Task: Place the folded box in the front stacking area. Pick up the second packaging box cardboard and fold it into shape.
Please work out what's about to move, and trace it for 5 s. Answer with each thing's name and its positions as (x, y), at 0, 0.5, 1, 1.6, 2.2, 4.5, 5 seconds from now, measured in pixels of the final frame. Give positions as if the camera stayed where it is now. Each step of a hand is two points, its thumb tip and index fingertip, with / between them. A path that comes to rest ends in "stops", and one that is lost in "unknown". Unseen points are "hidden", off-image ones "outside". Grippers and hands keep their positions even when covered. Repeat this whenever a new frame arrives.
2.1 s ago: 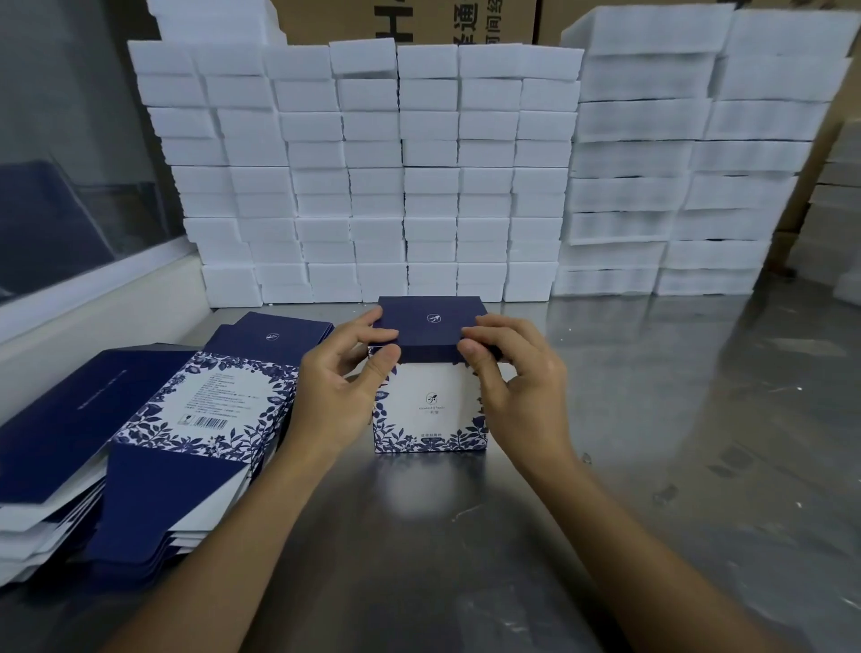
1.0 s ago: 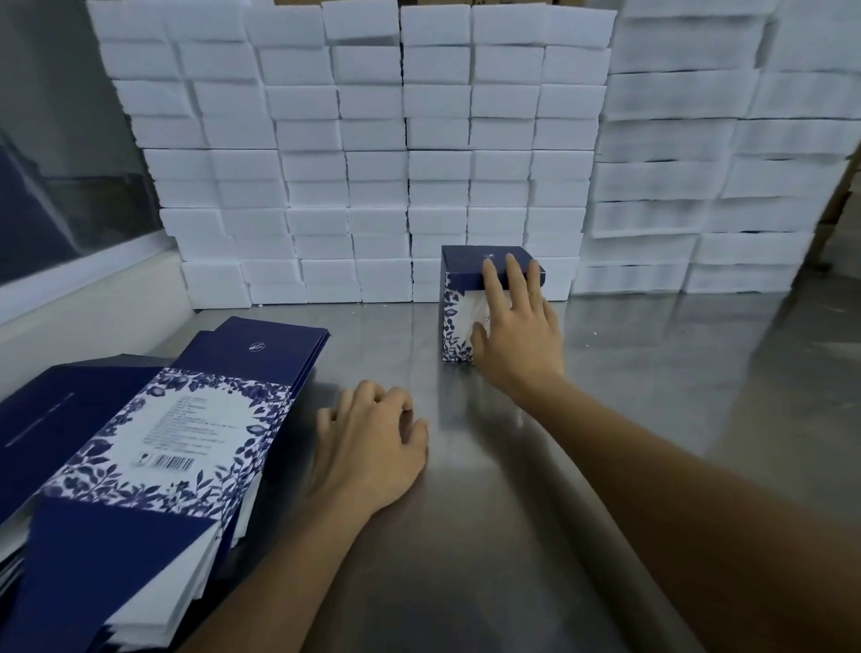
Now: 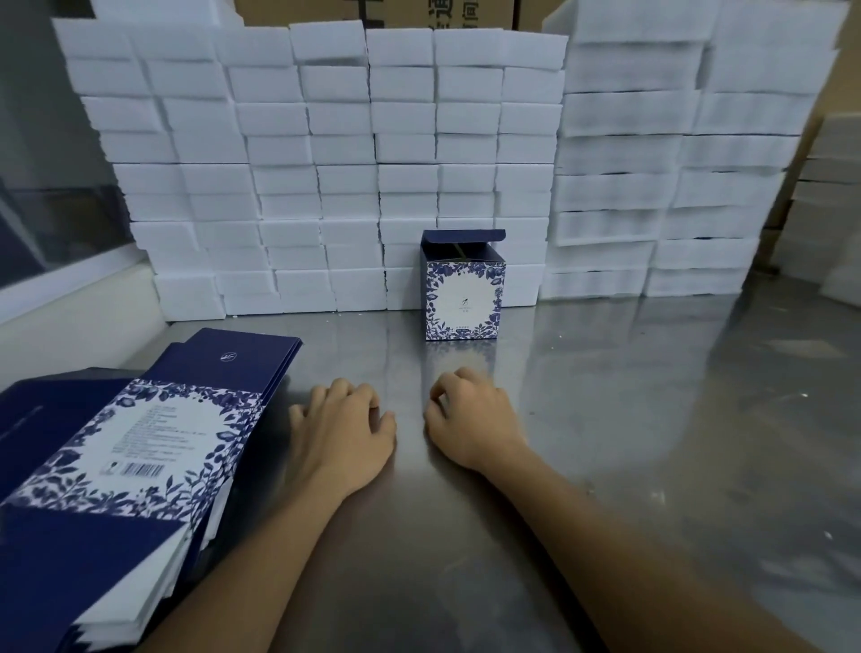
navy floral folding carton: (121, 451) (121, 451) (130, 461) (136, 416) (363, 375) (370, 280) (384, 324)
left hand: (392, 404)/(380, 406) (318, 405)/(287, 380) (264, 417)/(242, 415) (274, 406)/(263, 324) (464, 432)/(468, 404) (341, 395)/(334, 403) (291, 338)/(282, 328)
right hand: (430, 398)/(434, 397) (456, 419)/(456, 438) (454, 421)/(452, 437) (451, 410)/(446, 427) (485, 364)/(451, 368) (407, 431)/(459, 307) (499, 332)/(461, 366)

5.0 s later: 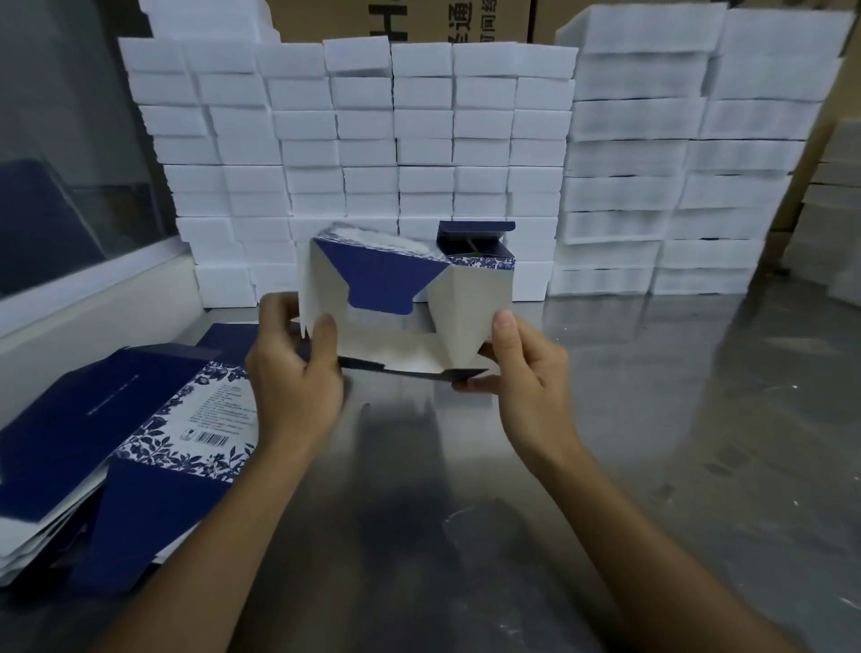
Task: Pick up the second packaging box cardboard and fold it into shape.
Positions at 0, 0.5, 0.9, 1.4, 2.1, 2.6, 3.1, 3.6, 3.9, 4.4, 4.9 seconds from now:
navy floral folding carton: (404, 303) (424, 330) (407, 328) (436, 335) (422, 313) (428, 313) (436, 321) (438, 330) (434, 332) (439, 352) (441, 362)
left hand: (326, 314)/(318, 306) (347, 310)/(345, 345) (319, 304)/(341, 320) (380, 327)/(381, 347) (388, 344)/(398, 374) (399, 355)/(403, 388) (404, 357)/(405, 393) (398, 362)/(379, 398) (393, 363)/(385, 403) (411, 327)/(407, 310) (408, 321)/(402, 346)
right hand: (501, 313)/(469, 344) (536, 313)/(549, 304) (494, 399)/(461, 325) (485, 341)/(485, 329) (443, 357)/(449, 404) (437, 370)/(431, 416) (471, 358)/(463, 404) (510, 357)/(504, 397) (505, 344)/(514, 361) (489, 341)/(492, 292) (487, 333)/(492, 321)

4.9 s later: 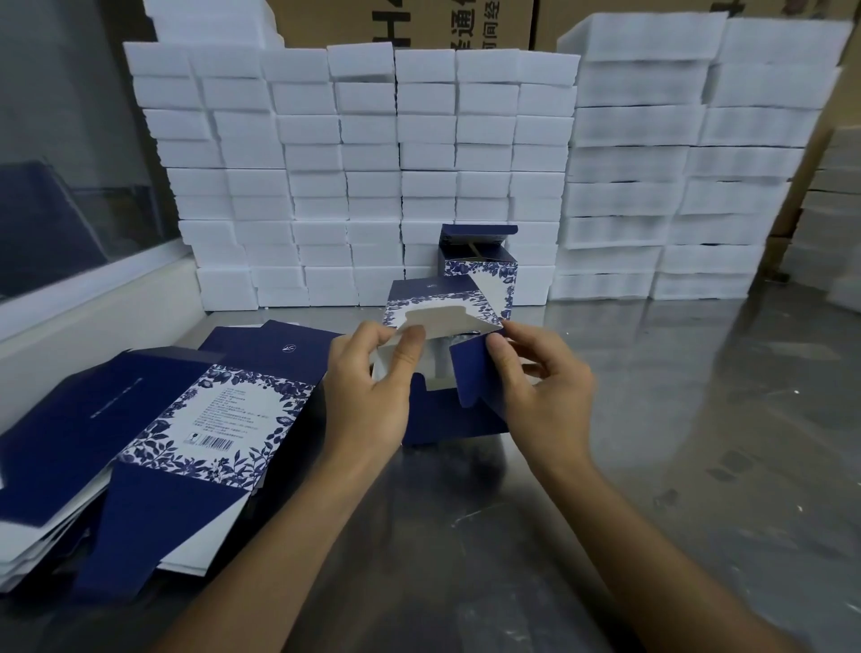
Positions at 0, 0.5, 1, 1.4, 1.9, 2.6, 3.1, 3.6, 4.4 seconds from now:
navy floral folding carton: (447, 366) (436, 371) (424, 359) (419, 354) (438, 371) (464, 379) (452, 389) (472, 378) (473, 359)
left hand: (414, 325)/(408, 351) (381, 312)/(375, 356) (349, 303)/(356, 353) (332, 302)/(348, 347) (390, 313)/(383, 351) (388, 315)/(425, 313) (384, 336)/(375, 380) (412, 349)/(394, 389) (423, 361)/(400, 404)
right hand: (492, 338)/(498, 326) (482, 347)/(484, 335) (491, 339)/(492, 315) (495, 342)/(486, 312) (474, 347)/(489, 293) (515, 312)/(506, 327) (498, 321)/(482, 326) (526, 310)/(518, 331) (552, 307)/(544, 313)

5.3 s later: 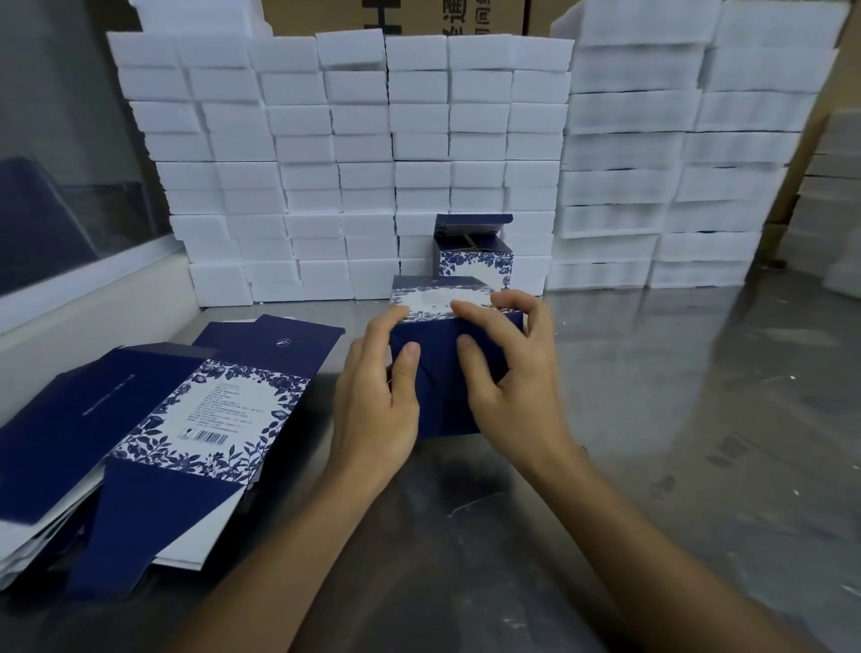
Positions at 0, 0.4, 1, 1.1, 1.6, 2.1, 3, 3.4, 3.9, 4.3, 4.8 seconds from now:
navy floral folding carton: (447, 357) (455, 337) (447, 345) (439, 345) (441, 362) (430, 340) (432, 351) (422, 323) (434, 326) (396, 309) (430, 331)
left hand: (411, 341)/(409, 306) (413, 345)/(425, 331) (399, 342)/(406, 331) (390, 338)/(397, 324) (410, 342)/(385, 295) (413, 350)/(361, 281) (416, 340)/(414, 297) (439, 354)/(462, 319) (412, 325)/(378, 324) (426, 386)/(326, 286) (419, 411)/(365, 299)
right hand: (472, 341)/(457, 308) (448, 348)/(444, 337) (461, 344)/(457, 333) (467, 337)/(465, 322) (501, 317)/(507, 317) (451, 354)/(484, 288) (482, 306)/(488, 317) (478, 315)/(481, 335) (505, 330)/(480, 338) (471, 349)/(469, 357) (449, 360)/(455, 409)

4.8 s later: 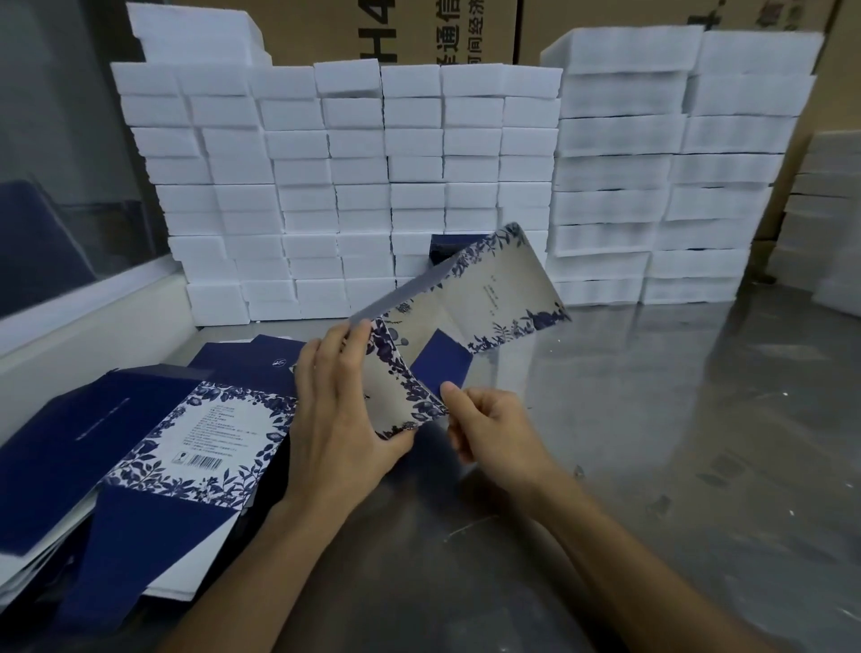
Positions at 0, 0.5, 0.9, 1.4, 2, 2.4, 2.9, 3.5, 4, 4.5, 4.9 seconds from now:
navy floral folding carton: (424, 353) (436, 361) (440, 360) (439, 350) (454, 356) (440, 361) (426, 361) (437, 357) (432, 367) (430, 375) (430, 384)
left hand: (413, 432)/(360, 322) (431, 435)/(376, 324) (434, 438)/(376, 322) (447, 440)/(378, 321) (394, 344)/(409, 370) (373, 330)/(408, 357) (396, 360)/(372, 368) (390, 371)/(383, 430) (370, 378)/(360, 409) (349, 379)/(344, 408) (332, 356)/(364, 370)
right hand: (443, 381)/(450, 430) (476, 369)/(486, 418) (492, 366)/(508, 410) (500, 347)/(483, 378) (508, 323)/(490, 324) (493, 341)/(481, 327) (476, 341)/(473, 321) (491, 338)/(495, 307) (481, 340)/(479, 316) (487, 341)/(481, 327) (522, 308)/(476, 340)

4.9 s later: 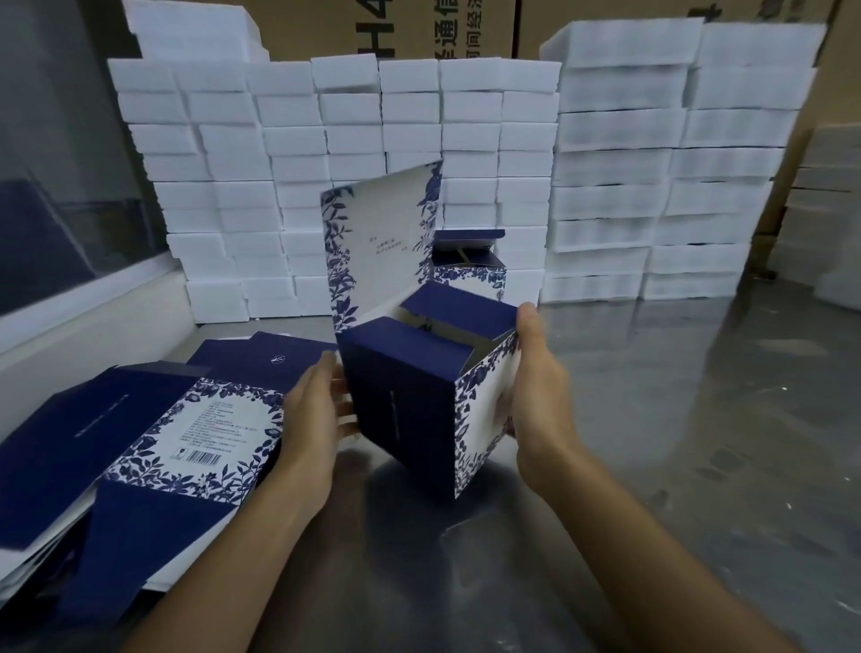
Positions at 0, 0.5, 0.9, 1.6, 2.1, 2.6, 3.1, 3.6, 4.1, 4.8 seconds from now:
navy floral folding carton: (428, 380) (412, 382) (420, 370) (418, 347) (433, 348) (397, 313) (397, 314) (425, 322) (427, 328) (451, 349)
left hand: (330, 352)/(363, 366) (334, 343)/(388, 353) (336, 327)/(361, 340) (357, 331)/(390, 336) (399, 370)/(415, 362) (413, 362)/(369, 378) (442, 376)/(379, 394) (428, 377)/(412, 365) (419, 382)/(414, 372) (404, 378)/(413, 378)
right hand: (520, 303)/(474, 335) (473, 335)/(453, 345) (471, 334)/(478, 335) (466, 332)/(458, 331) (498, 313)/(484, 319) (429, 357)/(419, 402) (457, 359)/(436, 427) (467, 340)/(468, 417) (481, 342)/(470, 417) (524, 356)/(528, 371)

